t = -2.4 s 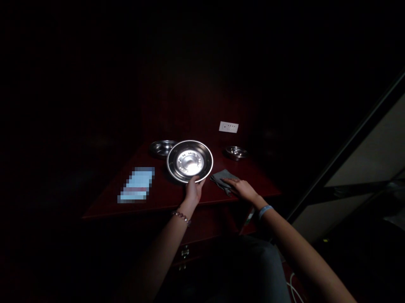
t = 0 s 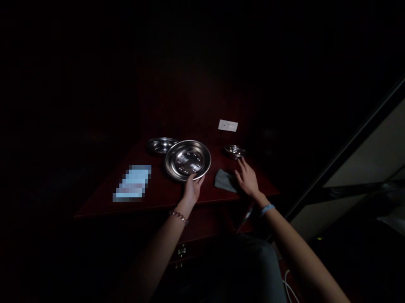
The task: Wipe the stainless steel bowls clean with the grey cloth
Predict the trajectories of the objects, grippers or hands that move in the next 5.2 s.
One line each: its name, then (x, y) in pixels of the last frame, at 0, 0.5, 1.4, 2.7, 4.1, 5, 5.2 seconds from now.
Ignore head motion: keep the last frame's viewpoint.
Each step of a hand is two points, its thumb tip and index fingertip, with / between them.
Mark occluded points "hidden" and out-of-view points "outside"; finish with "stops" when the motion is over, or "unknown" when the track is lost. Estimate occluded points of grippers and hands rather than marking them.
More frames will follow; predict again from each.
grey cloth: (228, 180) (229, 181) (227, 181) (226, 182) (229, 179) (230, 179) (233, 172)
right hand: (236, 174)/(238, 163) (240, 172)/(239, 171) (219, 200)/(216, 193) (229, 170)/(227, 169) (238, 173)/(240, 171) (237, 173)/(236, 170) (243, 164)/(241, 163)

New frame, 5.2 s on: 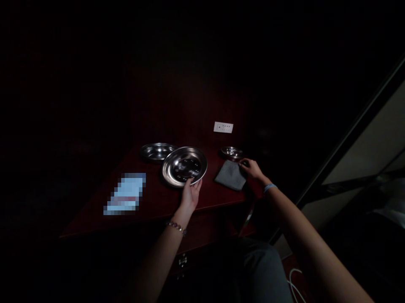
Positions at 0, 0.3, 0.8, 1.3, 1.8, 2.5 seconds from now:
grey cloth: (231, 175) (246, 153) (226, 177) (224, 181) stops
right hand: (240, 165)/(239, 165) (257, 139)/(255, 138) (215, 191)/(216, 188) (226, 189)/(223, 185) (220, 191)/(217, 189) (227, 186)/(224, 185)

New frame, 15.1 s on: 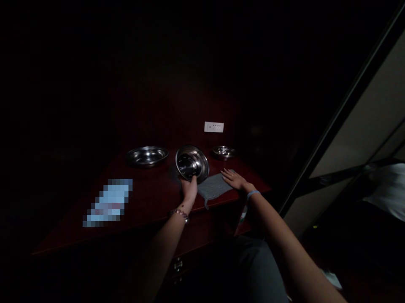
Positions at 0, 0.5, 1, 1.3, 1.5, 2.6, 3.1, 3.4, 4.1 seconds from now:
large stainless steel bowl: hidden (186, 165) (181, 161) (181, 163) (180, 167) (172, 168) (174, 167) (175, 166) (181, 167)
right hand: (222, 178)/(220, 171) (236, 173)/(244, 171) unknown

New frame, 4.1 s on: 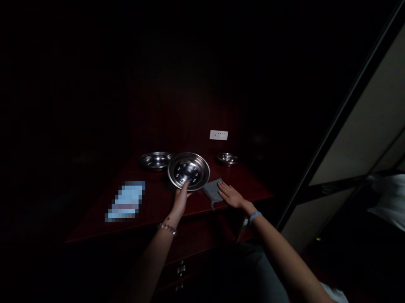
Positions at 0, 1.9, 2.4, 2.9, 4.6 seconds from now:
large stainless steel bowl: (189, 172) hidden hidden (199, 174) (201, 177)
grey cloth: (215, 191) (208, 196) (206, 188) (207, 187) hidden
right hand: (218, 193)/(216, 184) (206, 219)/(198, 191) (203, 197)/(194, 189) (208, 192)/(197, 188) unknown

